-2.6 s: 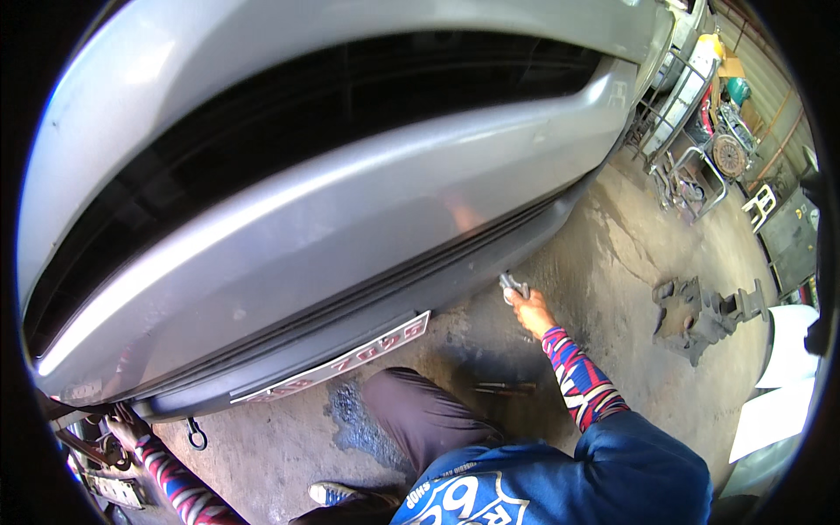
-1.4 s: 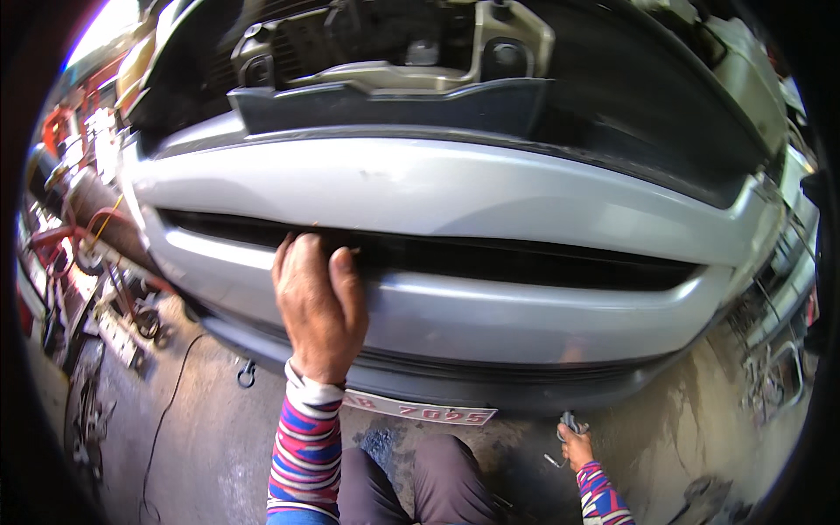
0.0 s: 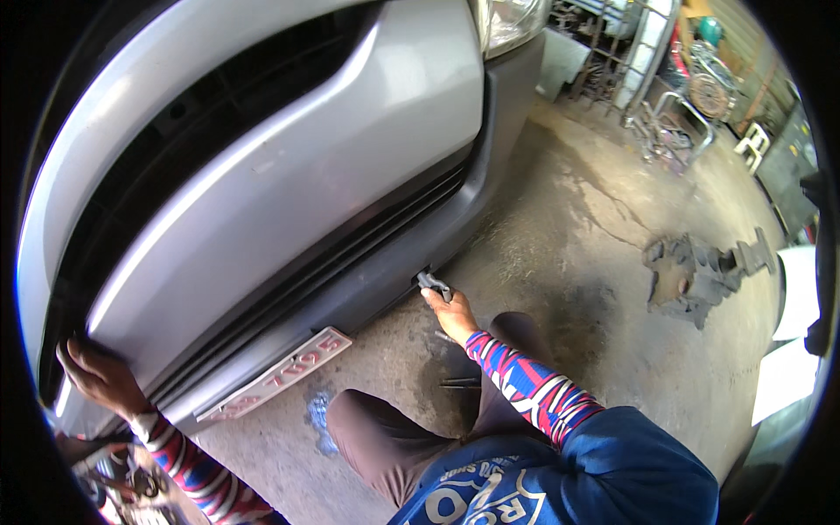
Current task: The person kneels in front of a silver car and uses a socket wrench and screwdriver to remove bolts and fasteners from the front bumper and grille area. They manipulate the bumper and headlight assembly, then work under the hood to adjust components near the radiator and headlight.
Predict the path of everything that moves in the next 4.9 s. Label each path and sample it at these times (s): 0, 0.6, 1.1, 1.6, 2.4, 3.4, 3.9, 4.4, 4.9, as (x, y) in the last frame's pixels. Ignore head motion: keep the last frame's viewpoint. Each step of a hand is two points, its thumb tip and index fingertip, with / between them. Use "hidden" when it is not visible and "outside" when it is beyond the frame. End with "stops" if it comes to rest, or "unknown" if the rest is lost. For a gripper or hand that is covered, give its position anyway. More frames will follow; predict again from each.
L-shaped metal socket wrench: (445, 337) (444, 353) (460, 355) (452, 307) (557, 248) hidden hidden hidden hidden
orange-handled screwdriver with bent tip: (459, 385) (459, 385) (459, 385) (459, 385) (459, 385) (459, 392) (481, 365) (507, 337) (481, 359)
small dark bolt: hidden hidden hidden hidden (429, 354) (577, 351) hidden hidden hidden
left hand: (76, 345)/(64, 332) (67, 350)/(59, 346) (446, 348)/(436, 339) (473, 349)/(433, 323) (430, 353)/(435, 356) (457, 383)/(465, 392) (486, 367)/(477, 371) (515, 342)/(508, 343) (491, 360)/(483, 368)
right hand: (422, 290)/(431, 303) (418, 300)/(427, 318) (437, 322)/(429, 350) (443, 272)/(429, 277) (561, 202)/(561, 222) (584, 347)/(580, 343) (580, 306)/(579, 302) (561, 300)/(559, 298) (558, 299)/(556, 297)

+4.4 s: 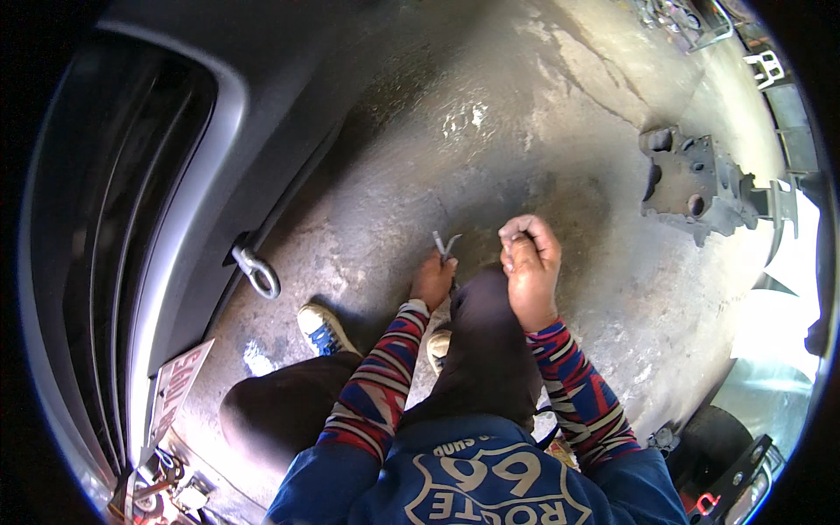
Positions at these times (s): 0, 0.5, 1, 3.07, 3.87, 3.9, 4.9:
orange-handled screwdriver with bent tip: (444, 253) (405, 289) (343, 353) (340, 478) hidden hidden hidden
left hand: (455, 260)/(448, 257) (422, 287)/(415, 295) (347, 371)/(356, 369) (346, 500)/(348, 490) outside outside (224, 485)/(248, 479)
right hand: (511, 235)/(505, 236) (504, 238)/(498, 239) (331, 224)/(344, 232) (498, 428)/(501, 422) (732, 411)/(721, 420) unknown

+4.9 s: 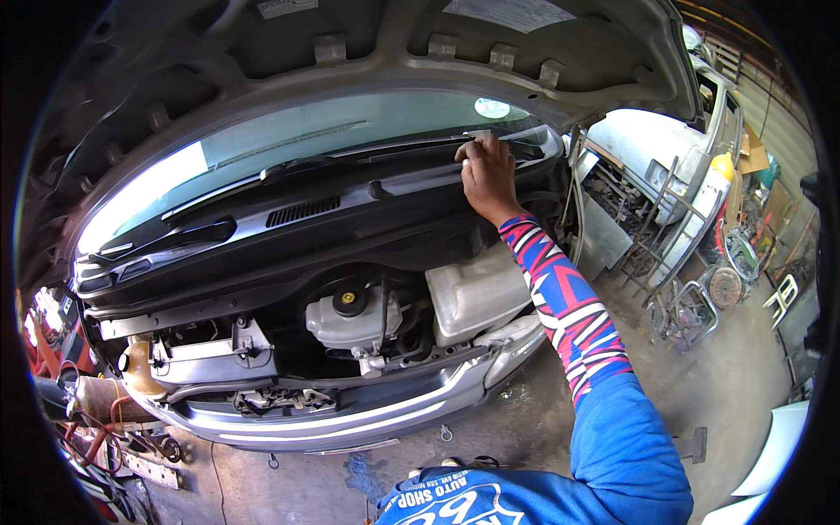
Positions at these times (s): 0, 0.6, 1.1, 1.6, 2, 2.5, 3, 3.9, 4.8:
orange-handled screwdriver with bent tip: hidden hidden (375, 515) (375, 518) (368, 515) (369, 506) (426, 420) (461, 412) (453, 397)
left hand: (387, 481)/(383, 489) (392, 482)/(388, 489) (388, 499)/(384, 505) (384, 513)/(381, 518) (381, 520)/(378, 523) (368, 512)/(368, 517) (411, 455)/(408, 444) (456, 434)/(446, 421) (448, 419)/(449, 419)
right hand: (466, 163)/(464, 158) (458, 164)/(485, 157) (470, 156)/(484, 160) (465, 156)/(480, 159) (480, 162)/(487, 162) (478, 165)/(488, 164) (509, 350)/(508, 340) (497, 359)/(486, 347) (483, 362)/(482, 351)

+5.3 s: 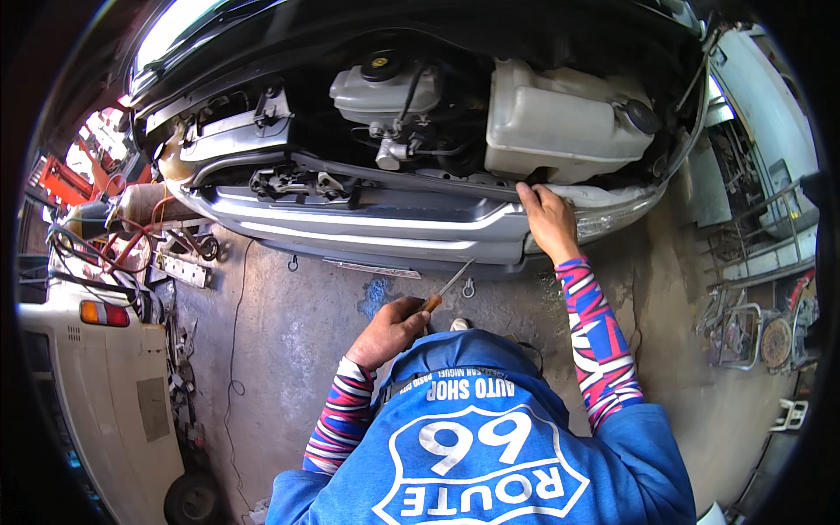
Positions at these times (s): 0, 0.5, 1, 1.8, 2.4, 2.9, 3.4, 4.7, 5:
orange-handled screwdriver with bent tip: (444, 290) (421, 301) (389, 325) (424, 298) (495, 244) (494, 234) (504, 208) (484, 242) (490, 237)
left hand: (425, 313)/(426, 305) (401, 325)/(406, 320) (368, 348)/(378, 344) (401, 329)/(406, 318) (479, 269)/(483, 239) (478, 252)/(480, 232) (485, 217)/(487, 216) (463, 264)/(471, 242) (471, 257)/(481, 235)
right hand: (519, 186)/(531, 194) (520, 185)/(540, 191) (524, 196)/(538, 183) (552, 210)/(555, 192) (531, 213)/(536, 195) (527, 215)/(535, 201) (523, 214)/(536, 201) (517, 229)/(525, 223) (518, 212)/(507, 216)

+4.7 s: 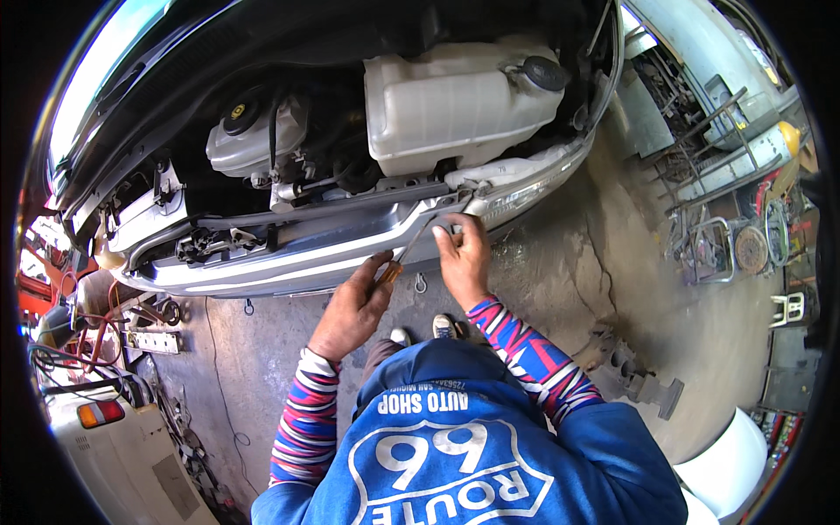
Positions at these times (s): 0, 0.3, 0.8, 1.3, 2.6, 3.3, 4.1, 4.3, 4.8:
orange-handled screwdriver with bent tip: (403, 255) (410, 246) (412, 239) (406, 229) (403, 242) (406, 218) (406, 218) (407, 219) (402, 228)
left hand: (387, 284)/(391, 257) (394, 273)/(401, 245) (397, 260)/(402, 234) (392, 254)/(397, 232) (388, 266)/(391, 241) (387, 240)/(396, 222) (385, 223)/(368, 221) (386, 234)/(371, 230) (384, 248)/(384, 235)
right hand: (439, 227)/(446, 217) (436, 208)/(427, 213) (438, 206)/(427, 211) (437, 204)/(427, 209) (434, 208)/(427, 221) (445, 203)/(451, 202) (444, 202)/(455, 200) (443, 204)/(455, 201) (450, 222)/(460, 218)

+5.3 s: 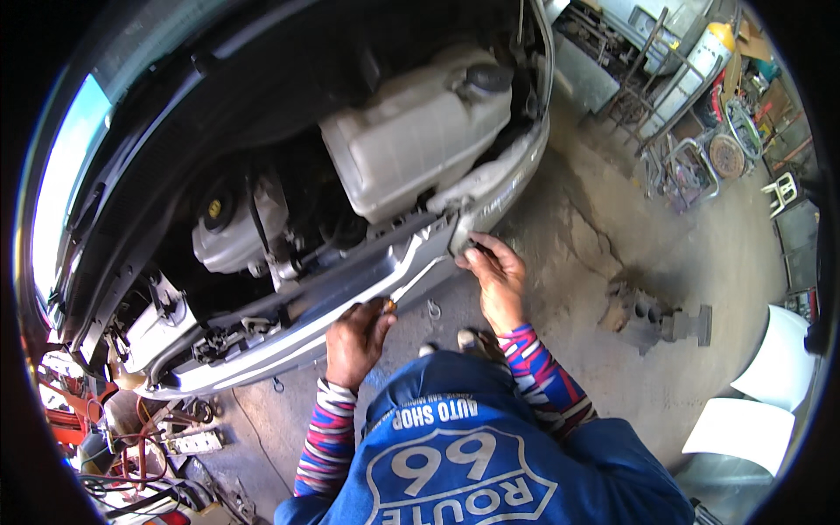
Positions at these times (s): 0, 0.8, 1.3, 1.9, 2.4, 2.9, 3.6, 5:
orange-handled screwdriver with bent tip: (408, 286) (380, 356) (393, 354) (394, 362) (395, 364) (387, 370) (338, 429) (370, 292)
small black plastic clip: (469, 245) outside outside hidden hidden hidden hidden hidden
left hand: (392, 318)/(382, 301) (386, 382)/(378, 377) (401, 380)/(391, 376) (403, 386)/(393, 382) (402, 387)/(392, 383) (399, 394)/(393, 398) (346, 451)/(344, 454) (374, 315)/(367, 305)
right hand: (470, 250)/(471, 232) outside outside outside outside (439, 211)/(436, 201) (443, 221)/(450, 211) (445, 244)/(442, 227)

